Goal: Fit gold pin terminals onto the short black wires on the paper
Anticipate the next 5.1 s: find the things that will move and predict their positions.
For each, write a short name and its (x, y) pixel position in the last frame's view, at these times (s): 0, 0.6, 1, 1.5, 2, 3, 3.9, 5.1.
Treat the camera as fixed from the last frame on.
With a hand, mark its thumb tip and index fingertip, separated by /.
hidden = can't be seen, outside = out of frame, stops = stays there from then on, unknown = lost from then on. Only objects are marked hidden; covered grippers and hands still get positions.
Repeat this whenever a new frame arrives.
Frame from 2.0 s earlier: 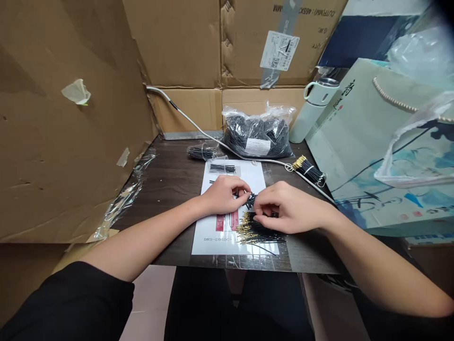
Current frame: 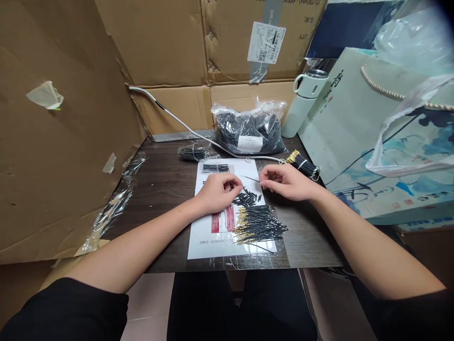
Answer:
left hand: (242, 188)/(242, 190) (238, 178)/(237, 179) (238, 179)/(238, 179) (238, 179)/(238, 180) (239, 179)/(239, 181) (243, 183)/(242, 184) (243, 183)/(243, 182) (261, 214)/(259, 220)
right hand: (260, 185)/(264, 185) (261, 177)/(262, 178) (262, 177)/(262, 179) (263, 176)/(262, 178) (264, 179)/(263, 180) (259, 179)/(260, 182) (257, 179)/(258, 181) (260, 174)/(259, 177)

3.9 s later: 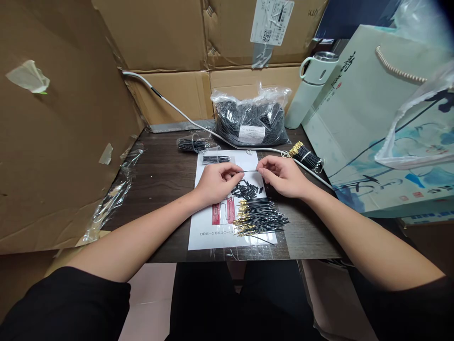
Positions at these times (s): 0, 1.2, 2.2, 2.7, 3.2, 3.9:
left hand: (244, 175)/(243, 174) (263, 206)/(260, 212) unknown
right hand: (258, 170)/(258, 173) (261, 166)/(260, 169) (259, 169)/(257, 171) (260, 169)/(258, 171) (259, 170)/(257, 171) (262, 208)/(269, 207)

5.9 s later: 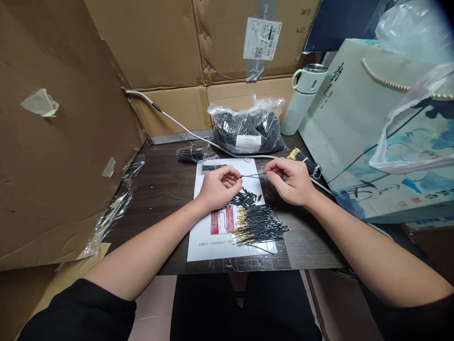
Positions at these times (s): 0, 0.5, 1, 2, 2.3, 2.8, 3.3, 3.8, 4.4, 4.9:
right hand: (269, 173)/(266, 176) (267, 175)/(264, 177) (267, 176)/(263, 177) (262, 178)/(259, 179) (258, 181)/(256, 183) (258, 178)/(258, 182) (256, 178)/(255, 183) (263, 173)/(264, 176) (259, 180)/(258, 183) (259, 180)/(258, 184)

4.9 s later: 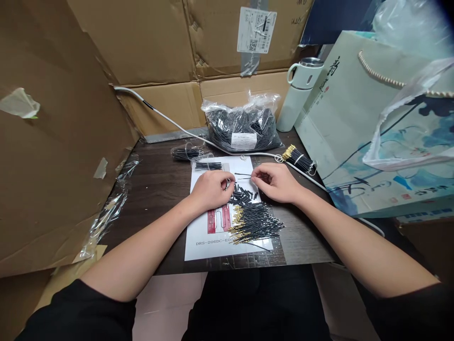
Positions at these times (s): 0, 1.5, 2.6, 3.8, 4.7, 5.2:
left hand: (231, 184)/(234, 186) (239, 192)/(239, 196) (237, 175)/(237, 177) (240, 178)/(240, 180) (242, 179)/(241, 179) (243, 180)/(241, 177)

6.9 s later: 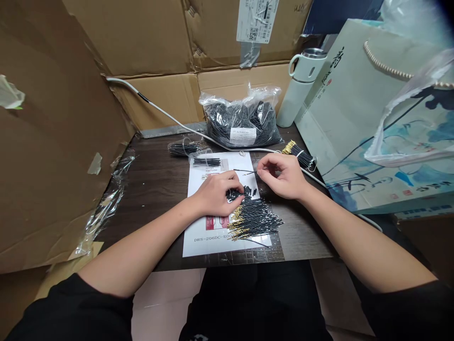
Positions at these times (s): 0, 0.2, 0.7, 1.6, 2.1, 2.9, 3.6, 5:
left hand: (241, 197)/(242, 196) (241, 194)/(243, 197) (242, 175)/(241, 177) (243, 177)/(243, 178) (236, 178)/(236, 180) (234, 197)/(234, 198) (239, 180)/(240, 179) (240, 179)/(243, 179)

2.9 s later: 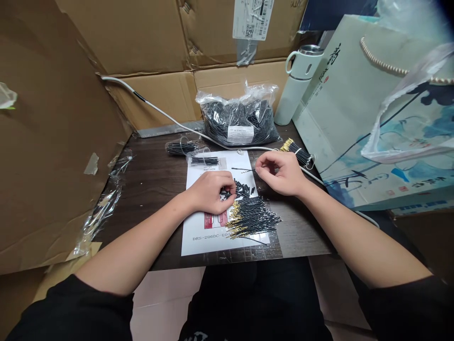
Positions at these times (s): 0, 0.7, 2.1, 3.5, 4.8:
short black wire with gold pin: (248, 170) (246, 172) (246, 174) (245, 172) (239, 172)
left hand: (232, 196)/(232, 197) (236, 178)/(238, 178) (238, 177)/(240, 178) (239, 177)/(240, 176) (227, 179)/(229, 176)
right hand: (259, 171)/(259, 172) (258, 172)/(258, 175) (255, 176)/(255, 179) (253, 173)/(253, 176) (246, 171)/(244, 172)

